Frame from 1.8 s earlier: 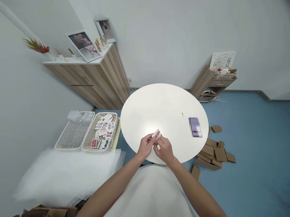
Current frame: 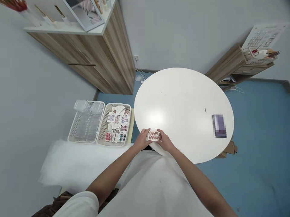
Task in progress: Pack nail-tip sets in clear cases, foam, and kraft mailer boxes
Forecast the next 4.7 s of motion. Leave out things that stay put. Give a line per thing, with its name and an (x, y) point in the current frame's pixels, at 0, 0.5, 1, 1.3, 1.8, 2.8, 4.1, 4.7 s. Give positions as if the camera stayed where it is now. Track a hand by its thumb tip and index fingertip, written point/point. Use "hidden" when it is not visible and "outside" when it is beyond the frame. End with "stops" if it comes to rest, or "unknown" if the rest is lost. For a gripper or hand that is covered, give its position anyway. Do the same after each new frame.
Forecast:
card of red nail tips: (154, 136) (148, 129) (147, 126) (146, 121) stops
left hand: (152, 142)/(151, 129) (144, 133)/(145, 125) (145, 138)/(146, 130) (145, 133)/(145, 125) (145, 132)/(144, 123) (145, 141)/(147, 136) (110, 204)/(109, 191) (70, 158)/(74, 149)
right hand: (158, 141)/(157, 130) (151, 134)/(151, 124) (148, 138)/(148, 131) (148, 133)/(147, 126) (148, 132)/(147, 125) (159, 138)/(159, 128) (132, 172)/(127, 164) (94, 133)/(94, 124)

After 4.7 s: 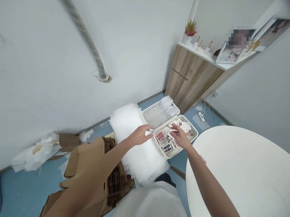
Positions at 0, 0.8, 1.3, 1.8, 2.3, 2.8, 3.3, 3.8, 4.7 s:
clear hinged plastic case: hidden (165, 101) (167, 103) (164, 150) (188, 209) outside outside outside outside
left hand: (154, 134)/(154, 128) (161, 103)/(161, 100) (163, 105)/(163, 101) (160, 149)/(158, 140) (187, 205)/(187, 186) outside outside outside outside
right hand: (171, 131)/(172, 124) (169, 102)/(170, 99) (170, 105)/(172, 101) (174, 157)/(173, 151) outside outside outside outside outside

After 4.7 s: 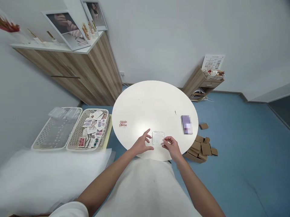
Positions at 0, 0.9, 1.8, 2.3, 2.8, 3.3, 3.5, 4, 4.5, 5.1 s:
clear hinged plastic case: (158, 139) (156, 145) (157, 147) (156, 149) (155, 142) (156, 137) (156, 137) (156, 133) stops
left hand: (154, 149)/(151, 131) (153, 155)/(154, 136) (155, 157)/(156, 140) (152, 150)/(151, 147) (152, 146)/(151, 145) (153, 143)/(151, 141) (152, 144)/(148, 142) (153, 141)/(151, 139) (152, 141)/(150, 138) (128, 135)/(128, 132)
right hand: (165, 141)/(165, 140) (159, 155)/(160, 141) (163, 148)/(163, 141) (165, 144)/(162, 142) (163, 143)/(162, 140) (160, 147)/(161, 141) (160, 149)/(161, 141) (159, 147)/(159, 137) (159, 145)/(160, 136) (142, 135)/(143, 131)

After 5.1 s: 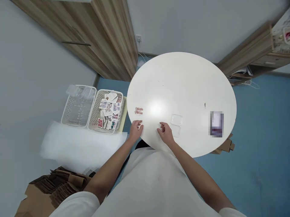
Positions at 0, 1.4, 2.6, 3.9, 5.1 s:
card of red nail tips: (139, 111) (157, 128) (175, 131) (176, 132) (191, 149)
clear hinged plastic case: (176, 125) (176, 125) (176, 125) (178, 129) (192, 149)
left hand: (143, 125)/(144, 121) (152, 131)/(156, 121) (170, 135)/(173, 126) (175, 133)/(170, 128) (184, 147)/(180, 141)
right hand: (159, 129)/(160, 123) (160, 133)/(162, 122) (177, 137)/(178, 127) (179, 143)/(183, 129) (208, 146)/(198, 140)

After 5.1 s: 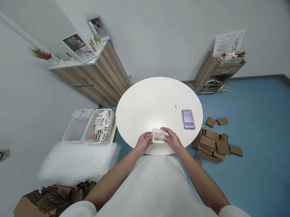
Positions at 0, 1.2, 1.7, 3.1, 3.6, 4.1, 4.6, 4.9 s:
card of red nail tips: (159, 137) (159, 135) (156, 133) (124, 121) stops
clear hinged plastic case: (159, 136) (159, 135) (156, 133) (124, 121) stops
left hand: (153, 135)/(152, 134) (156, 138)/(158, 138) (151, 136)/(151, 133) (121, 126)/(121, 121) (121, 127)/(120, 122) (123, 132)/(121, 128) (124, 146)/(123, 143) (115, 153)/(115, 150)
right hand: (168, 130)/(163, 128) (164, 137)/(164, 131) (160, 136)/(161, 131) (124, 127)/(129, 118) (124, 128)/(130, 118) (129, 135)/(133, 126) (132, 144)/(131, 140) (127, 147)/(126, 144)

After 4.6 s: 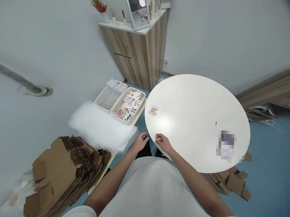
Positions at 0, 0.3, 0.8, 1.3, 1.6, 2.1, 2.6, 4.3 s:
white foam sheet: (102, 128) (102, 128) (102, 128) (102, 128) (102, 128) (97, 126) (95, 125) (177, 143)
left hand: (148, 138)/(147, 134) (139, 142)/(138, 137) (116, 145)/(116, 140) (112, 134)/(109, 131) (108, 126)/(107, 128) (109, 127)/(111, 127) (105, 125)/(107, 127) unknown
right hand: (157, 141)/(156, 135) (152, 142)/(151, 137) (128, 147)/(128, 142) (114, 138)/(117, 130) (111, 133)/(111, 125) (112, 132)/(109, 126) (109, 133)/(105, 128) (194, 146)/(192, 141)

